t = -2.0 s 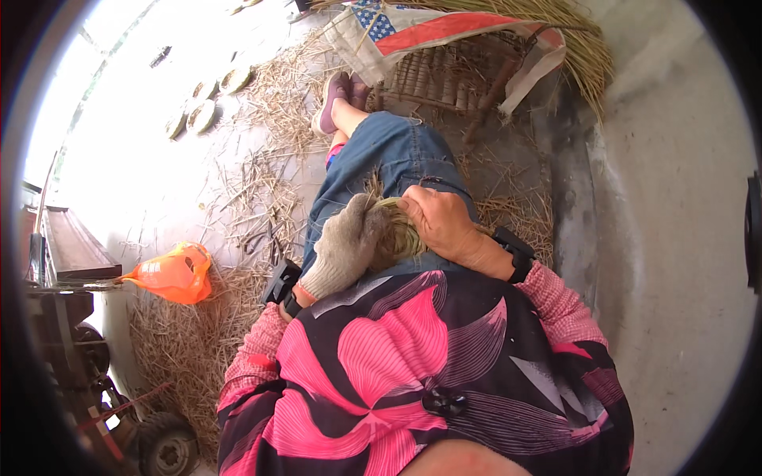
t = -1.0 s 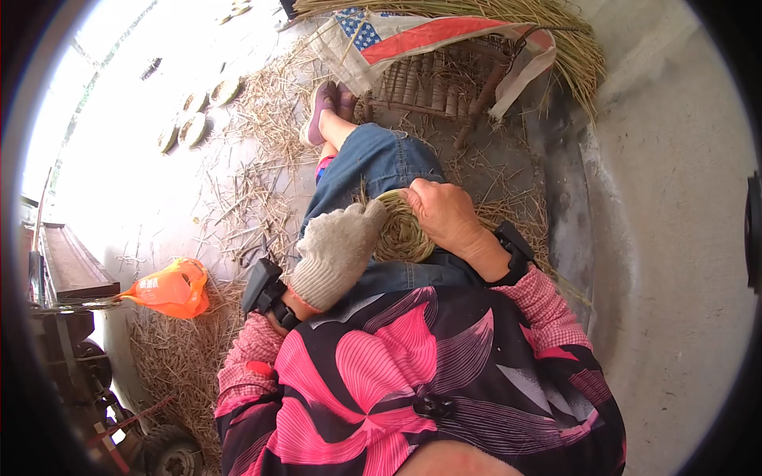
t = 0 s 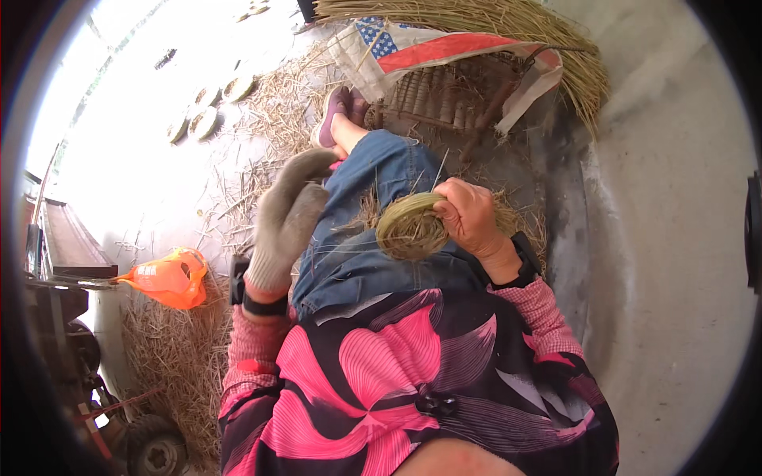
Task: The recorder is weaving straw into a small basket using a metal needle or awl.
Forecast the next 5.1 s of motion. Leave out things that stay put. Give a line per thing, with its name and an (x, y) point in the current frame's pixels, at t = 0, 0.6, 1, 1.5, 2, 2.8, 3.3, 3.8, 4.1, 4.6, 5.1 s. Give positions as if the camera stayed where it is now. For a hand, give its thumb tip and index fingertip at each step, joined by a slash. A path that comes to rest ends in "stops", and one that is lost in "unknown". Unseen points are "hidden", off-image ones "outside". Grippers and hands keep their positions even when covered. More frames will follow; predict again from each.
small coiled straw basket: (412, 227) (402, 238) (413, 242) (411, 228) (396, 218) (598, 155) (554, 144) (549, 144) (475, 162) (413, 224) (397, 255)
long metal needle with thread: (441, 168) (418, 181) (424, 175) (432, 166) (390, 167) hidden hidden hidden hidden (324, 198) (352, 208)
left hand: (331, 190)/(340, 165) (379, 208)/(377, 204) (401, 234)/(401, 220) (306, 179)/(313, 166) (384, 148)/(388, 149) (171, 258)/(170, 256) (329, 150)/(334, 126) (229, 163)/(226, 160) (205, 205)/(204, 197) (313, 167)/(333, 166) (376, 139)/(377, 156)
right hand: (429, 201)/(439, 195) (409, 215)/(421, 209) (404, 211)/(422, 210) (410, 206)/(432, 193) (390, 216)/(419, 196) (589, 142)/(580, 150) (551, 113)/(523, 121) (549, 115)/(525, 118) (480, 116)/(456, 126) (404, 192)/(420, 191) (382, 233)/(408, 227)

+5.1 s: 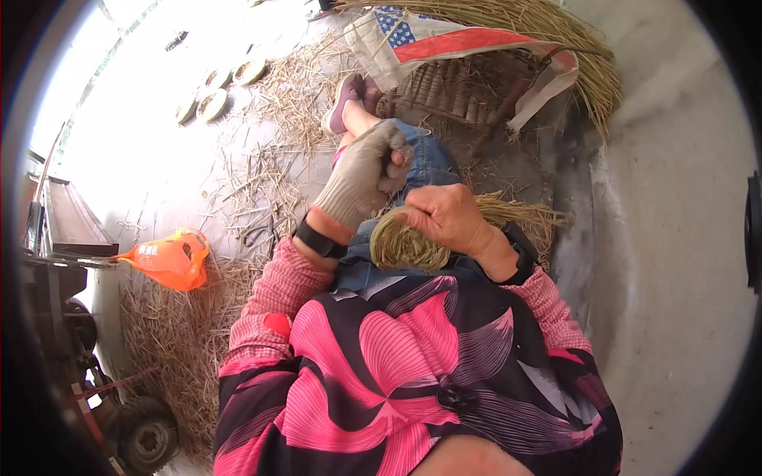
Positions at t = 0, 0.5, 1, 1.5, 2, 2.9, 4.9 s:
small coiled straw basket: (407, 242) (413, 240) (424, 241) (418, 243) (432, 211) (428, 221) (435, 224)
long metal needle with thread: (365, 190) (388, 202) (408, 211) hidden hidden hidden hidden
left hand: (393, 124)/(393, 141) (354, 171)/(357, 183) (411, 224)/(399, 211) (398, 230)/(391, 214) (310, 186)/(321, 185) (386, 219)/(394, 206) (434, 240)/(440, 216)
right hand: (393, 218)/(420, 214) (413, 204)/(430, 215) (421, 208)/(432, 206) (429, 217)/(441, 222) (450, 180)/(459, 188) (437, 187)/(450, 195) (437, 197)/(449, 200)

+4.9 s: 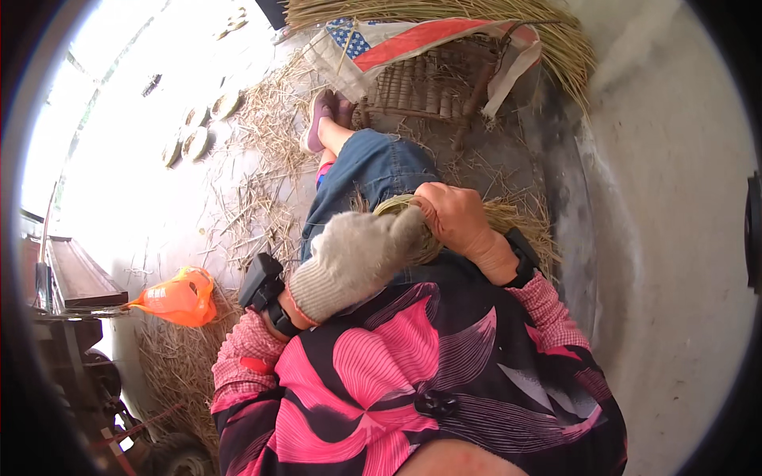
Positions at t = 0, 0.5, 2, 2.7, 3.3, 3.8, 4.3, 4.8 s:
small coiled straw basket: (414, 228) (413, 220) (554, 147) (494, 151) (408, 216) (388, 250) (387, 253) (369, 265)
left hand: (411, 246)/(413, 221) (356, 216)/(372, 190) (252, 181)/(251, 164) (176, 237)/(178, 239) (332, 161)/(349, 163) (320, 105)/(328, 120) (278, 144)/(279, 159) (338, 101)/(337, 96)
right hand: (410, 202)/(425, 202) (414, 194)/(437, 193) (537, 126)/(527, 141) (514, 108)/(483, 119) (400, 179)/(420, 184) (367, 230)/(393, 220) (377, 224)/(397, 227) (353, 244)/(373, 239)

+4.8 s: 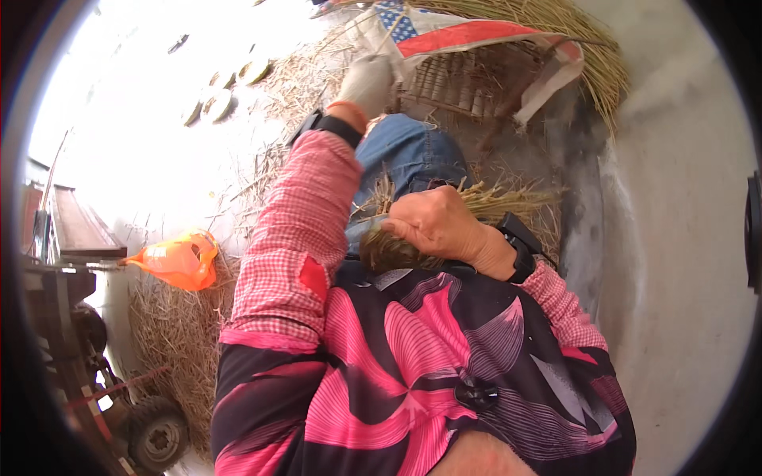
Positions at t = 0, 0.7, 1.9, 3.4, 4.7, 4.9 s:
small coiled straw basket: (396, 249) (425, 234) (440, 212) (440, 248) (428, 221) (416, 224)
long metal needle with thread: hidden (414, 184) hidden hidden (460, 165) (441, 159)
left hand: (382, 79)/(381, 75) (419, 219)/(401, 206) (291, 189)/(295, 184) (455, 195)/(459, 150) (378, 159)/(384, 141) (407, 173)/(417, 166)
right hand: (384, 225)/(403, 223) (433, 202)/(440, 196) (454, 177)/(464, 187) (435, 205)/(438, 195) (432, 214)/(450, 194) (423, 222)/(439, 202)

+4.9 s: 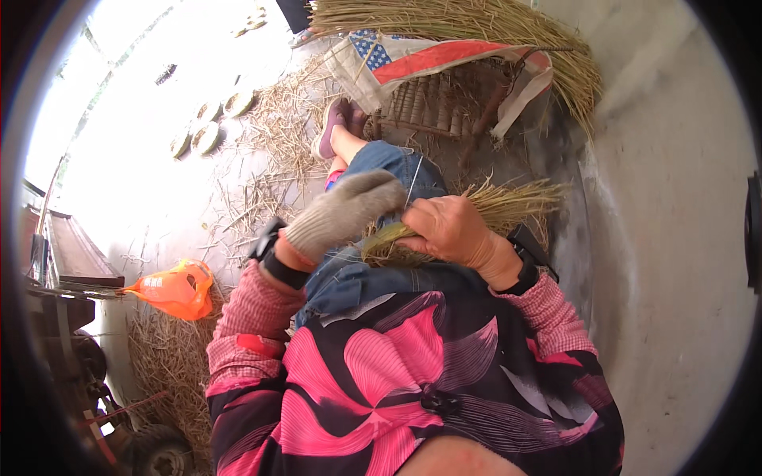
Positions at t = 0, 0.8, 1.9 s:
small coiled straw basket: (395, 244) (586, 172) (436, 211)
left hand: (382, 197)/(392, 190) (225, 213)/(225, 213) (361, 197)/(362, 191)
right hand: (402, 242)/(414, 221) (568, 159)/(562, 163) (441, 186)/(442, 180)

